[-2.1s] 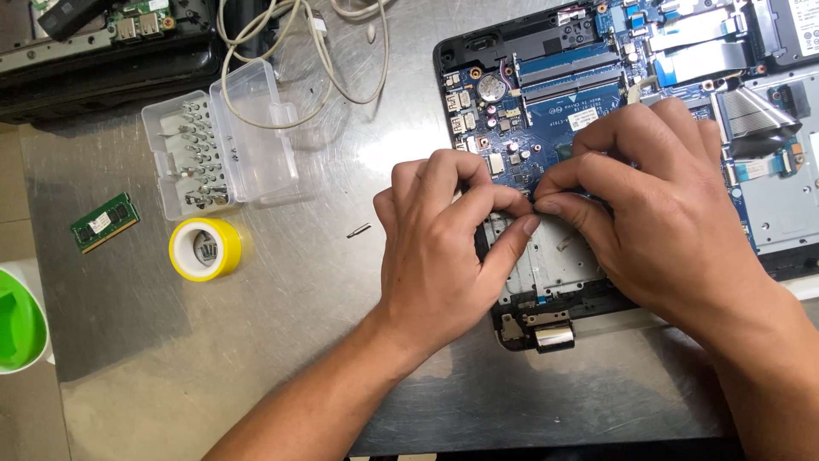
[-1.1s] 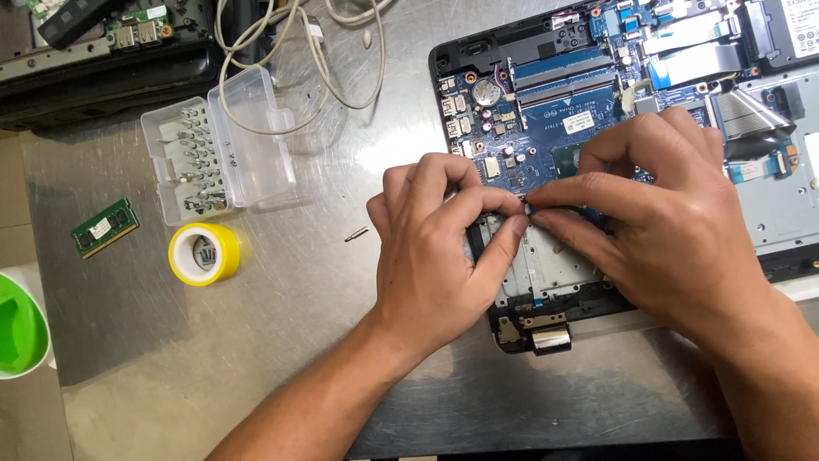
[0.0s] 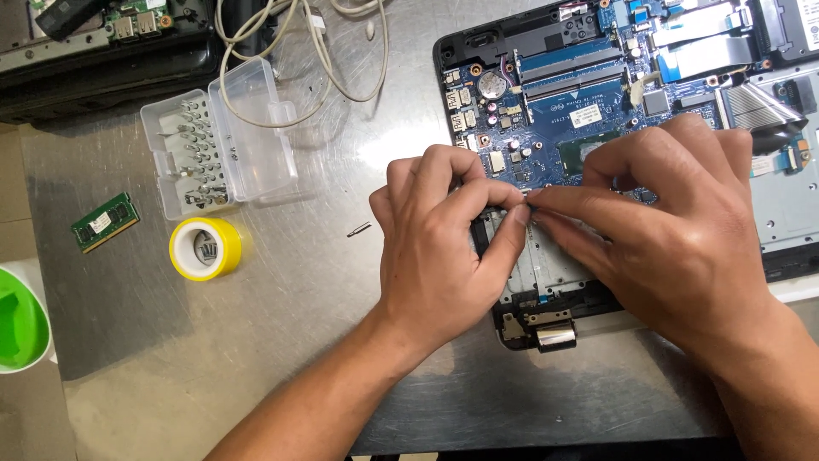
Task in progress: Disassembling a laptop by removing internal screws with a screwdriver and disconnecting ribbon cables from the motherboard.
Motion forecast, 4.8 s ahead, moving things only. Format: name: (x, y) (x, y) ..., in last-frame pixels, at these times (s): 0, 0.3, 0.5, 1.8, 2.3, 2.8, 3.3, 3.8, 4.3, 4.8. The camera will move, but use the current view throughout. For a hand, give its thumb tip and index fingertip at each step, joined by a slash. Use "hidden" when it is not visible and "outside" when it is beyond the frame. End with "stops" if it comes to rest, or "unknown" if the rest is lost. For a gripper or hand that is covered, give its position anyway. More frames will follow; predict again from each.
small blue pull tab: (530, 207) (530, 207) (529, 207) hidden hidden (530, 206) (521, 228) stops
left hand: (525, 212)/(515, 207) (520, 211)/(516, 209) (520, 212)/(516, 210) (522, 217)/(518, 208) (520, 214)/(516, 210) (522, 212)/(519, 206) (489, 201)/(486, 188) (300, 178)/(300, 156) (178, 180)/(257, 95) (210, 210)/(282, 125)
right hand: (531, 207)/(539, 196) (532, 209)/(546, 196) (531, 213)/(545, 200) (525, 212)/(540, 192) (529, 210)/(544, 190) (535, 210)/(544, 192) (546, 205)/(561, 175) (657, 202)/(662, 169) (612, 250)/(600, 211) (419, 303)/(400, 247)

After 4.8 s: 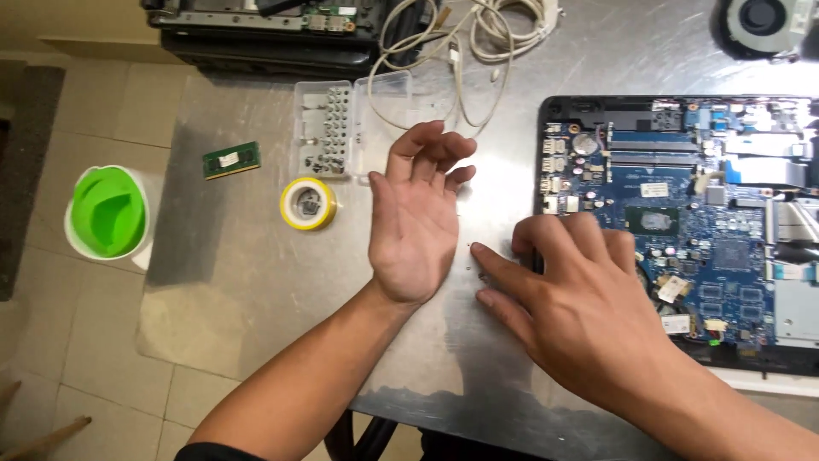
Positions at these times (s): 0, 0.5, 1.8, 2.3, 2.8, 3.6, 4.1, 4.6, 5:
blue laptop motherboard: (665, 213) (665, 213) (665, 213) (665, 213) (665, 213) (665, 213) (668, 212) (688, 208) (687, 211)
small blue pull tab: (580, 267) (580, 267) (487, 268) (466, 274) stops
left hand: (371, 176)/(437, 130) (429, 186)/(420, 161) (493, 275)/(471, 262) (444, 290)/(442, 273) (575, 259)/(566, 235) (602, 266)/(580, 242) (584, 224)/(557, 174) (591, 218)/(560, 168) (555, 213)/(534, 174)
right hand: (483, 301)/(478, 251) (628, 274)/(640, 244) unknown

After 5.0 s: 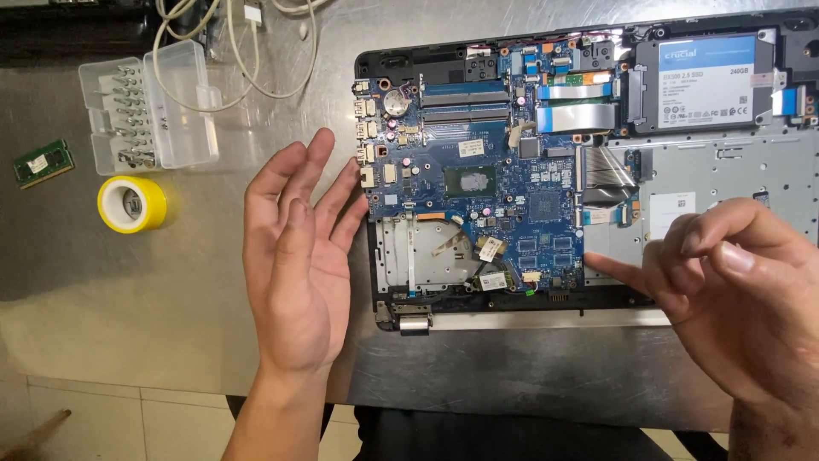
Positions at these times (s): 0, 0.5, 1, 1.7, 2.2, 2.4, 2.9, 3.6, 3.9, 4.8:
left hand: (301, 207)/(304, 157) (394, 233)/(366, 174) (449, 293)/(457, 279) (466, 258)/(496, 239) (479, 250)/(486, 240) (484, 253)/(484, 251) (483, 255)/(473, 255) (477, 247)/(475, 254) (477, 248)/(475, 253) (460, 258)/(455, 265)
right hand: (712, 250)/(691, 252) (607, 282)/(610, 260) (510, 295)/(505, 268) (499, 319)/(508, 321) (511, 313)/(520, 314) (525, 299)/(533, 286) (502, 273)/(513, 255) (503, 258)/(508, 261) (503, 252)/(507, 260) (523, 247)/(531, 236)

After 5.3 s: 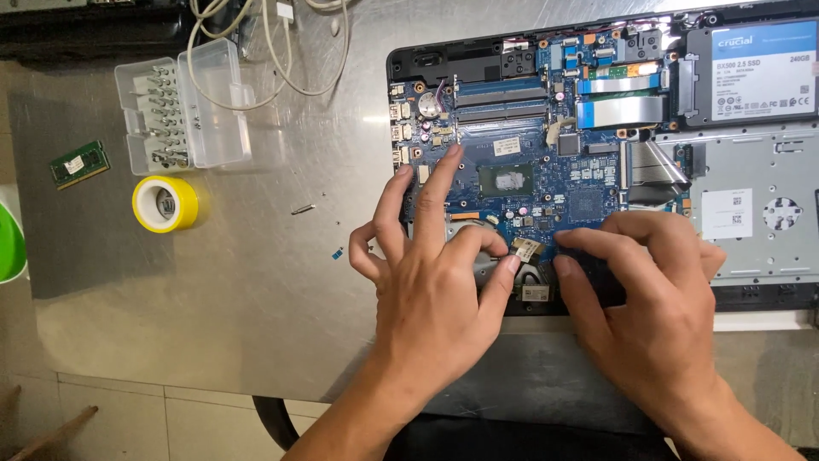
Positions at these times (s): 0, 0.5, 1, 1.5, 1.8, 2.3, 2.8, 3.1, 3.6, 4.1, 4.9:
left hand: (511, 263)/(499, 268) (500, 258)/(500, 274) (505, 260)/(504, 276) (505, 261)/(505, 274) (506, 263)/(504, 275) (507, 262)/(507, 273) (508, 264)/(507, 273) (506, 262)/(506, 272) (508, 265)/(506, 275) (507, 264)/(506, 276) (510, 275)/(504, 285)
right hand: (565, 255)/(564, 238) (538, 257)/(546, 253) (534, 255)/(546, 261) (538, 253)/(549, 258) (537, 254)/(548, 253) (539, 257)/(551, 254) (541, 256)/(551, 256) (540, 255)/(551, 257) (542, 252)/(553, 254) (541, 253)/(550, 258) (534, 257)/(546, 268)

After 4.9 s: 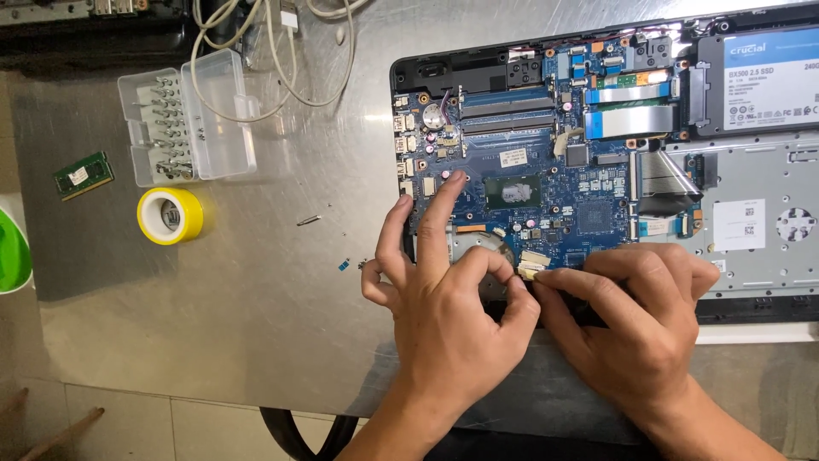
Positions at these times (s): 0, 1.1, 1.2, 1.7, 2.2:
display cable with taped connector: (530, 271) (538, 278) (539, 280) (534, 298) (536, 286)
left hand: (515, 287)/(508, 298) (520, 295)/(515, 306) (522, 299)/(514, 308) (517, 304)/(519, 298) (454, 254)/(479, 177)
right hand: (539, 269)/(552, 280) (566, 276)/(578, 284) (574, 275)/(596, 279) (543, 301)/(561, 294) (552, 305)/(556, 286)

